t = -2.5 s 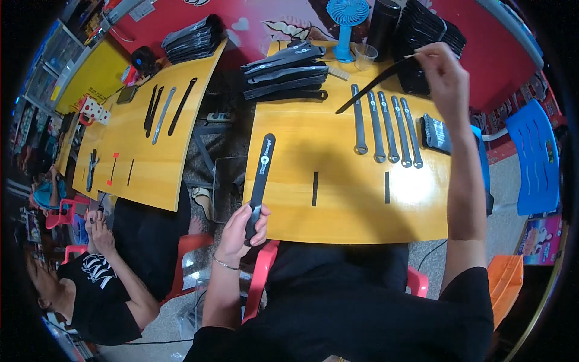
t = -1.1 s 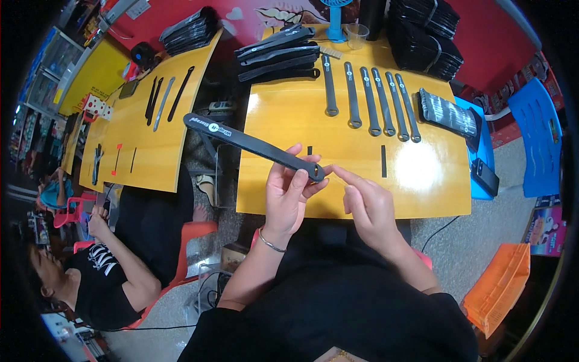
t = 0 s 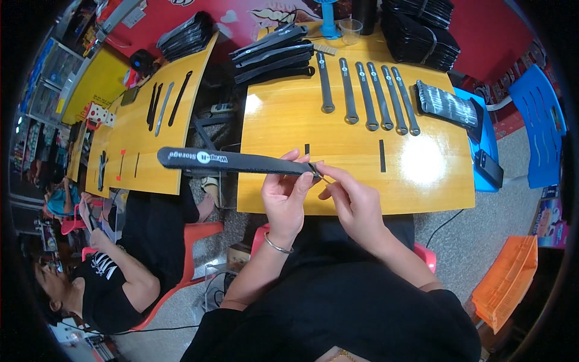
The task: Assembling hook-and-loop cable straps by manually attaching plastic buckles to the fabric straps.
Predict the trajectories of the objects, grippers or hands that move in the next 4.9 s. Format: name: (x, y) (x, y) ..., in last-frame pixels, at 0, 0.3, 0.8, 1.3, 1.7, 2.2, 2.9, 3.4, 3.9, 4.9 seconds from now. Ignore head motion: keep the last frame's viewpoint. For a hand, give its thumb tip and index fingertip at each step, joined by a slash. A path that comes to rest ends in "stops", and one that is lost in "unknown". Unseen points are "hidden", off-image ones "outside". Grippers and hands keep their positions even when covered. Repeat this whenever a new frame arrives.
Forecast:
bunch of black hook-and-loop straps: (240, 163) (241, 145) (234, 179) (231, 165) (240, 133) (258, 120) (282, 114) (288, 137) (275, 158) (330, 211)
thin wooden pick: (324, 179) (322, 180) (319, 179) (318, 174) (318, 170) (317, 166) hidden hidden (329, 213) hidden
left hand: (309, 172)/(296, 149) (308, 170)/(297, 147) (308, 174)/(297, 154) (319, 169)/(299, 145) (315, 160)/(310, 158) (308, 163)/(305, 164) (318, 180)/(313, 183) (327, 201)/(322, 203) (320, 217)/(326, 201) (306, 239)/(309, 248)
right hand: (333, 187)/(324, 164) (330, 186)/(320, 166) (325, 183)/(316, 166) (322, 177)/(314, 159) (325, 168)/(317, 152) (323, 175)/(321, 162) (323, 179)/(328, 179) (329, 195)/(332, 179) (331, 209)/(329, 201) (461, 71)/(451, 69)

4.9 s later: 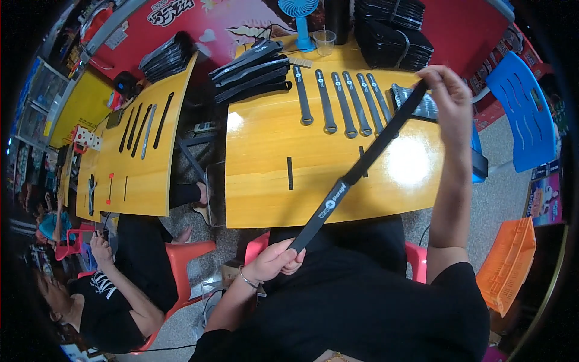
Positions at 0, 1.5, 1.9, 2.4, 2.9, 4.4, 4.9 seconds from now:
bunch of black hook-and-loop straps: (317, 220) (261, 169) (244, 177) (240, 181) (237, 185) (318, 118) (289, 114)
black hook-and-loop strap: (387, 134) (434, 152) stops
left hand: (297, 249)/(300, 257) (305, 190)/(305, 166) (306, 192)/(295, 166) (308, 193)/(296, 171) (310, 194)/(297, 173) (323, 177)/(317, 173) (324, 169)/(322, 168)
right hand: (433, 72)/(422, 71) (369, 189)/(357, 168) (337, 208)/(326, 184) (339, 207)/(324, 187) (336, 207)/(323, 186) (333, 179)/(326, 174) (338, 170)/(332, 163)

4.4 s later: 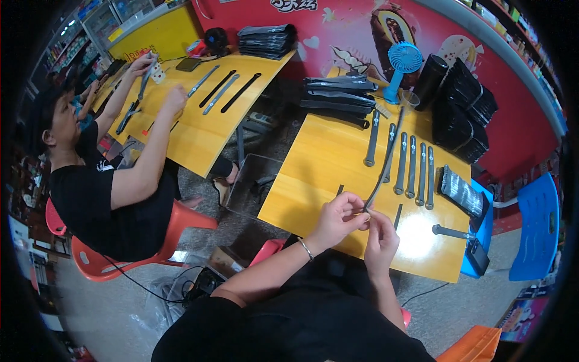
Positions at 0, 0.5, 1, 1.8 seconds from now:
bunch of black hook-and-loop straps: (386, 163) (364, 149) (348, 155) (371, 163)
left hand: (367, 212)/(364, 206) (371, 206)/(369, 204) (364, 210)/(363, 209) (364, 225)/(364, 225)
right hand: (374, 217)/(370, 210) (380, 212)/(378, 204) (374, 218)/(373, 210) (367, 229)/(374, 224)

